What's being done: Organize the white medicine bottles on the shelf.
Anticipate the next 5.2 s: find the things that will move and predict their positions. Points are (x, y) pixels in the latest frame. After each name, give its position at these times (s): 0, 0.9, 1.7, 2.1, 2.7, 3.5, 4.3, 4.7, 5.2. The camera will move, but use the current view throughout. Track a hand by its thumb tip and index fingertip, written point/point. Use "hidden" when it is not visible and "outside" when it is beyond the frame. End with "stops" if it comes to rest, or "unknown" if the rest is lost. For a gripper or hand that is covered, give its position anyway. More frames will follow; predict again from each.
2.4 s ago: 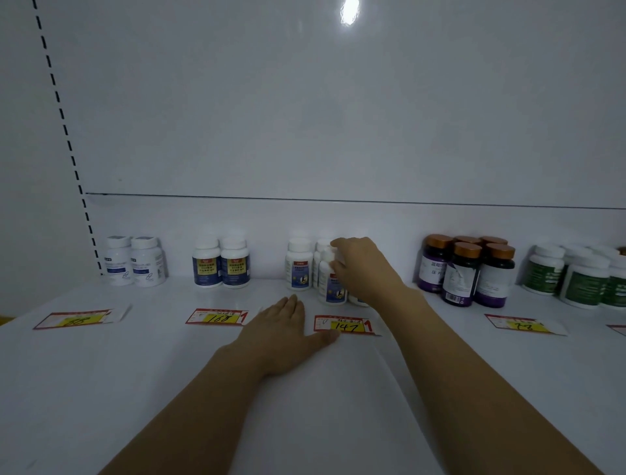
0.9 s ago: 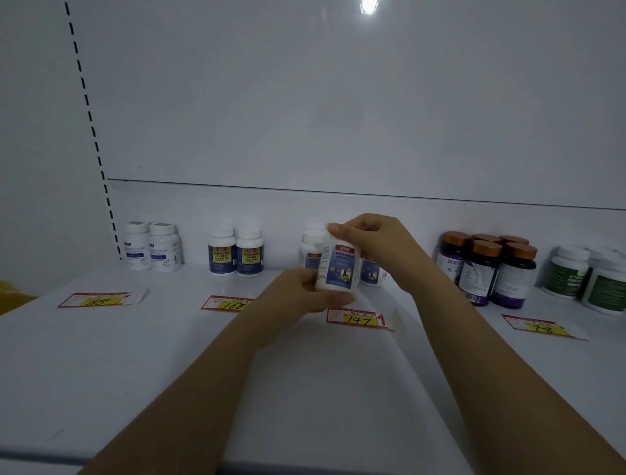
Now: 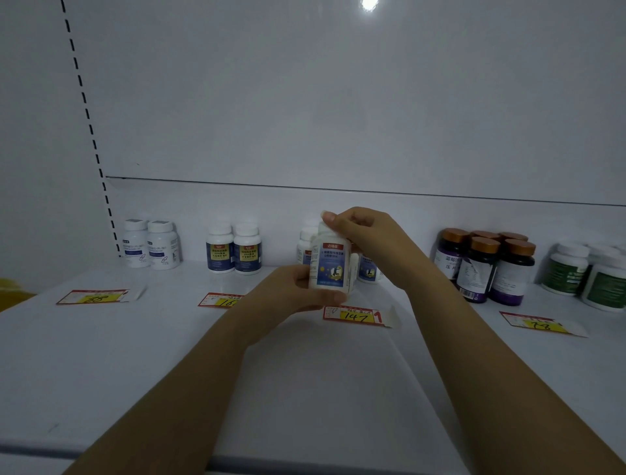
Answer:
white bottle with blue label: (332, 257) (319, 250) (324, 250) (325, 251) (327, 253) (296, 232) (325, 268) (324, 254) (374, 244)
left hand: (345, 298)/(340, 277) (339, 280)/(311, 256) (340, 286)/(326, 264) (340, 285)/(320, 261) (337, 286)/(330, 266) (308, 265)/(296, 229) (325, 263)/(336, 285) (336, 289)/(331, 264) (353, 333)/(314, 282)
right hand: (325, 212)/(329, 230) (324, 217)/(322, 225) (331, 217)/(328, 216) (335, 216)/(326, 217) (323, 224)/(322, 231) (296, 236)/(295, 196) (319, 234)/(320, 252) (323, 231)/(326, 216) (374, 227)/(382, 205)

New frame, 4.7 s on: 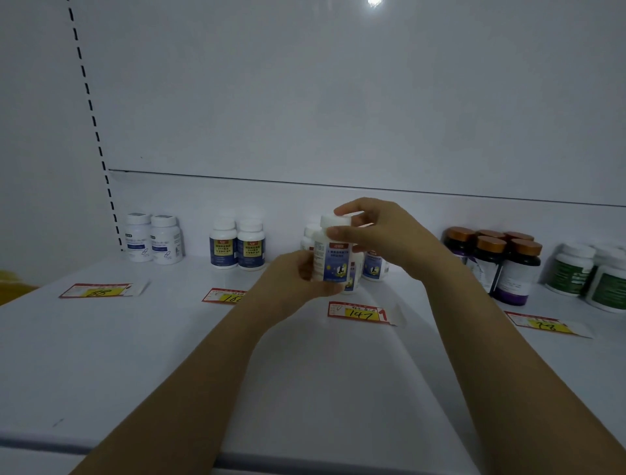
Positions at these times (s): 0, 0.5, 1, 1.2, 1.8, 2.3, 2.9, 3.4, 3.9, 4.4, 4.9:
white bottle with blue label: (333, 251) (382, 241) (369, 265) (368, 274) stops
white bottle with blue label: (308, 240) (308, 240) (308, 240) (308, 240) (302, 252) (284, 212) (318, 248) (321, 254) (326, 254) (332, 253) (331, 253)
left hand: (341, 286)/(336, 261) (358, 331)/(318, 279) (357, 332)/(319, 282) (358, 332)/(319, 283) (356, 329)/(317, 278) (355, 295)/(324, 283) (350, 286)/(345, 270) (353, 286)/(348, 269) (353, 284)/(345, 262) (348, 286)/(338, 260) (350, 287)/(336, 265)
right hand: (330, 227)/(332, 212) (380, 225)/(388, 202) (368, 254)/(375, 231) (359, 214)/(362, 195) (307, 232)/(306, 224) (299, 180)/(297, 172) (341, 210)/(327, 214) (343, 214)/(328, 214) (336, 209)/(339, 216) (336, 210)/(345, 215) (340, 212)/(346, 215)

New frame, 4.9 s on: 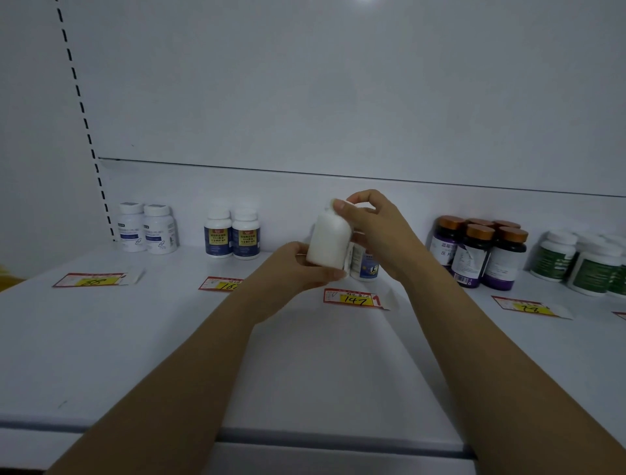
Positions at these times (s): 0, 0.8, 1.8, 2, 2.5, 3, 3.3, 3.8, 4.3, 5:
white bottle with blue label: (330, 236) (329, 240) (328, 236) (314, 226) (320, 226) (331, 253) (333, 247) (321, 248) (295, 204) (300, 234)
left hand: (345, 273)/(332, 252) (344, 270)/(334, 245) (337, 268)/(333, 245) (320, 262)/(309, 221) (331, 261)/(320, 223) (328, 227)/(342, 259) (334, 248)/(340, 249) (330, 279)/(321, 248) (357, 296)/(318, 264) (354, 313)/(312, 266)
right hand: (335, 200)/(342, 203) (334, 200)/(341, 206) (335, 208)/(328, 201) (316, 229)/(316, 194) (316, 226)/(315, 193) (325, 215)/(324, 241) (328, 211)/(325, 224) (322, 229)/(317, 215) (303, 184)/(303, 175) (306, 211)/(316, 209)

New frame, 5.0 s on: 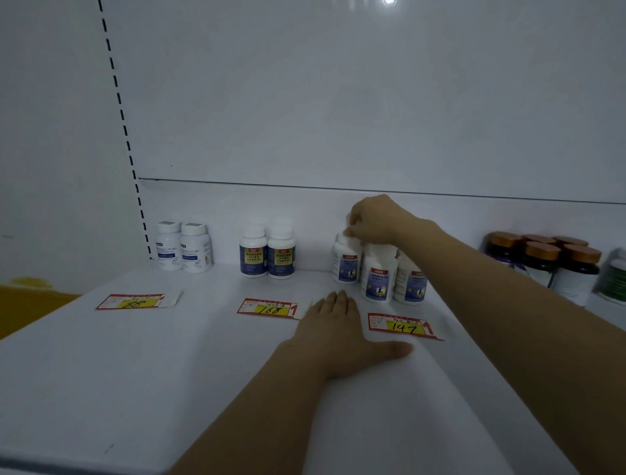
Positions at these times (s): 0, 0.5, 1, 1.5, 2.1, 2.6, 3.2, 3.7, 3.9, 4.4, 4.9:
white bottle with blue label: (376, 249) (376, 249) (390, 207) (387, 266) (385, 274) (389, 268) (380, 263) (385, 260) (383, 260) (387, 263) (392, 259)
left hand: (405, 344)/(352, 287) (405, 345)/(352, 289) (405, 316)/(346, 275) (399, 308)/(389, 283) (402, 315)/(385, 289) (408, 307)/(390, 283) (398, 293)/(373, 263) (401, 291)/(383, 266) (405, 294)/(380, 262) (409, 298)/(380, 263) (406, 295)/(384, 269)
right hand: (345, 229)/(354, 227) (362, 240)/(374, 233) (380, 178)/(383, 172) (377, 218)/(385, 227) (388, 230)/(379, 242) (384, 226)/(379, 228) (387, 224)/(380, 221) (392, 225)/(384, 214) (386, 225)/(376, 217) (385, 229)/(374, 217) (398, 224)/(384, 213)

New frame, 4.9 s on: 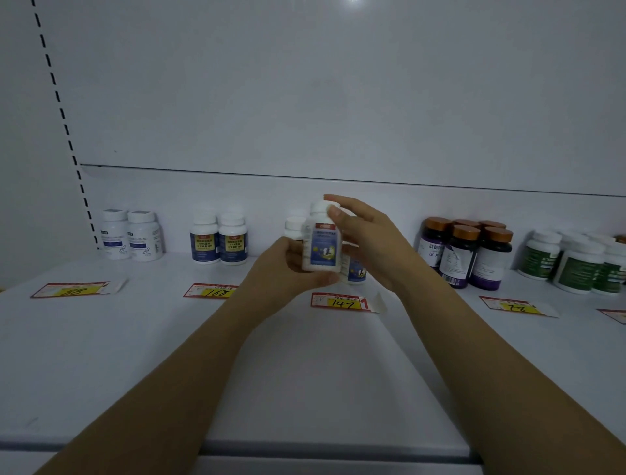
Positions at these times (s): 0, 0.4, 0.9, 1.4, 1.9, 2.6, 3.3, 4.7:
white bottle with blue label: (323, 238) (323, 242) (304, 238) (331, 251) (328, 252) (320, 242) (322, 181) (318, 231)
white bottle with blue label: (355, 226) (355, 226) (355, 226) (355, 226) (355, 226) (355, 226) (355, 226) (357, 212)
left hand: (338, 272)/(319, 248) (332, 276)/(326, 255) (306, 254)/(290, 218) (331, 250)/(335, 258) (321, 238)/(332, 259) (330, 283)/(321, 248) (340, 307)/(302, 266) (343, 314)/(299, 269)
right hand: (332, 207)/(322, 198) (327, 220)/(316, 221) (302, 264)/(305, 221) (325, 215)/(316, 229) (331, 214)/(327, 238) (325, 209)/(325, 200) (328, 155)/(335, 146) (350, 194)/(366, 190)

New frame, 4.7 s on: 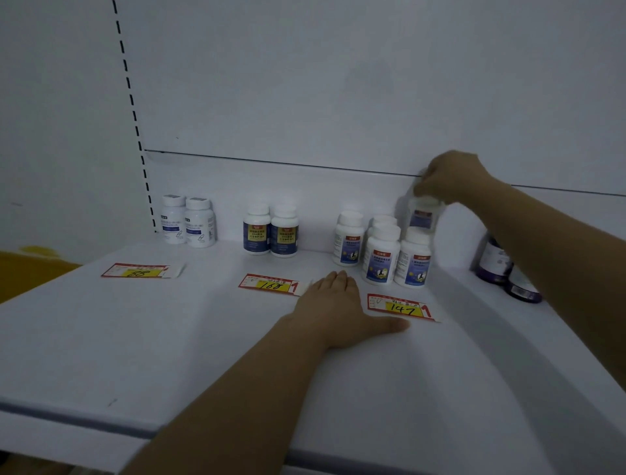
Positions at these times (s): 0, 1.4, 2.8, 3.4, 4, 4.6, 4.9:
white bottle with blue label: (423, 211) (396, 247) (399, 243) (397, 250) (393, 249) (369, 238) (402, 232)
left hand: (405, 321)/(353, 268) (411, 291)/(405, 267) (407, 277)/(401, 253) (402, 289)/(397, 262) (398, 286)/(392, 254) (365, 252)/(354, 212) (407, 263)/(390, 235)
right hand: (413, 191)/(430, 187) (397, 204)/(392, 211) (403, 213)/(393, 200) (398, 220)/(387, 208) (394, 223)/(386, 207) (358, 258)/(360, 213) (400, 206)/(390, 194)

